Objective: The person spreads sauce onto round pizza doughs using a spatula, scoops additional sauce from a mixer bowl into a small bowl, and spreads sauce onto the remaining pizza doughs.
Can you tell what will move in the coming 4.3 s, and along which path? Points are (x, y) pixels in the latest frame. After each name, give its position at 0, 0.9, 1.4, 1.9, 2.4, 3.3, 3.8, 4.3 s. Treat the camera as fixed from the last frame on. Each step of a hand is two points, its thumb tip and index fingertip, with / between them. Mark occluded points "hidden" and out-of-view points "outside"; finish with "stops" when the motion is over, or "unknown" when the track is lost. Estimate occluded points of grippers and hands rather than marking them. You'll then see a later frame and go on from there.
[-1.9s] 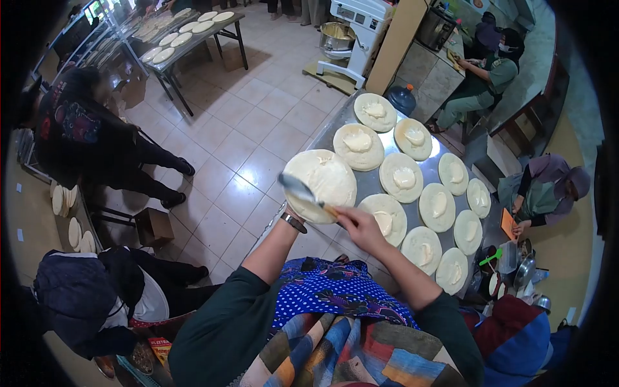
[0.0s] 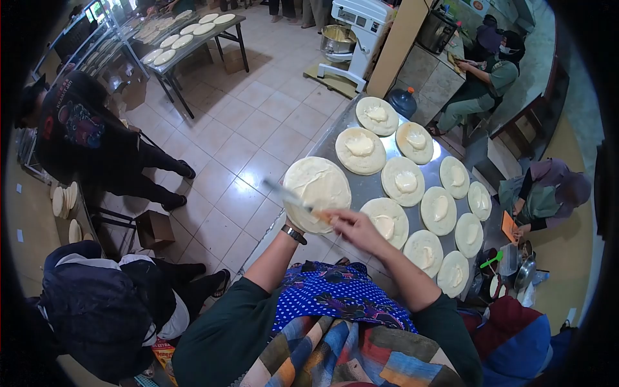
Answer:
metal spatula with wooden handle: (304, 206) (308, 210) (352, 188) (362, 210) (340, 219) (334, 184) (340, 234) (347, 192)
right hand: (336, 219)/(328, 210) (342, 221)/(335, 211) (380, 213)/(372, 202) (383, 235)/(378, 226) (359, 243)/(355, 231) (368, 210)/(356, 195) (364, 254)/(361, 243) (355, 226)/(351, 214)

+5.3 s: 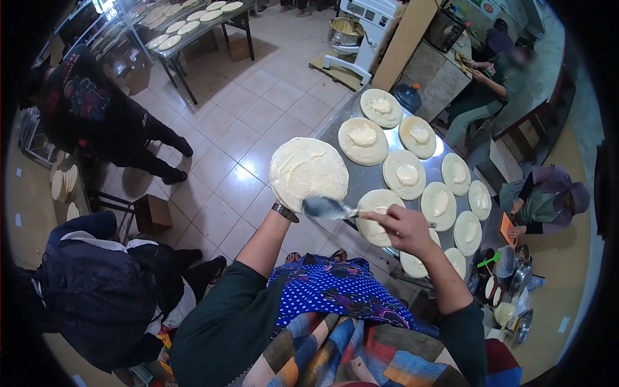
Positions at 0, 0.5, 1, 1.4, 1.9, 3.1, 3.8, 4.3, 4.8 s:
metal spatula with wooden handle: (346, 212) (360, 161) (383, 177) (348, 240) (360, 213) (331, 218) (324, 203) (336, 185) (362, 237)
right hand: (392, 225)/(375, 212) (391, 189)/(382, 176) (406, 205)/(400, 196) (371, 254)/(365, 244) (368, 247)/(365, 234) (357, 236)/(354, 225) (357, 219)/(352, 205) (372, 206)/(360, 193) (382, 259)/(381, 249)

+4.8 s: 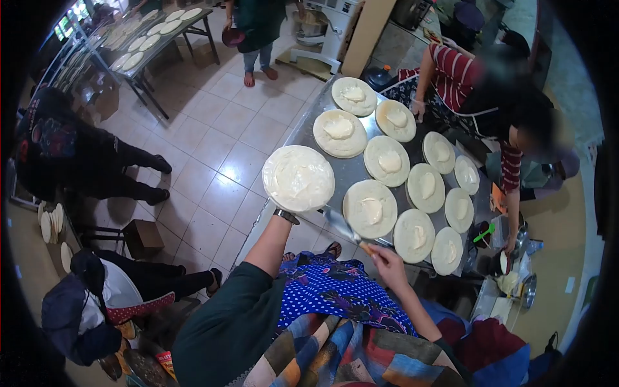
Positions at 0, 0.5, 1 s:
metal spatula with wooden handle: (352, 235) (392, 249) (419, 251)
right hand: (376, 254)/(374, 244) (399, 277)/(401, 267) (424, 279)/(426, 269)

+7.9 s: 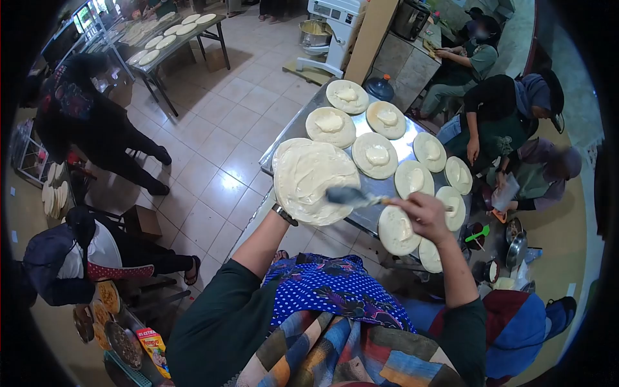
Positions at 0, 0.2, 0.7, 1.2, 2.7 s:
metal spatula with wooden handle: (370, 199) (388, 178) (378, 200) (371, 183) (328, 195)
round pizza dough with white sauce: hidden (315, 183) (305, 170) (318, 178) hidden
right hand: (410, 208)/(398, 199) (416, 198)/(404, 188) (409, 217)/(397, 204) (409, 200)/(396, 187) (359, 216)/(353, 205)

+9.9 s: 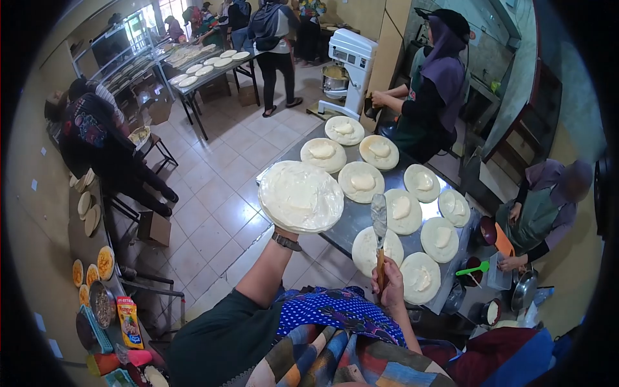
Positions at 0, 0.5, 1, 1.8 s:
metal spatula with wooden handle: (380, 237) (365, 216) (336, 243) (373, 224)
right hand: (387, 263)/(379, 256) (374, 240)/(367, 235) (347, 270)/(343, 262) (397, 245)/(393, 233)

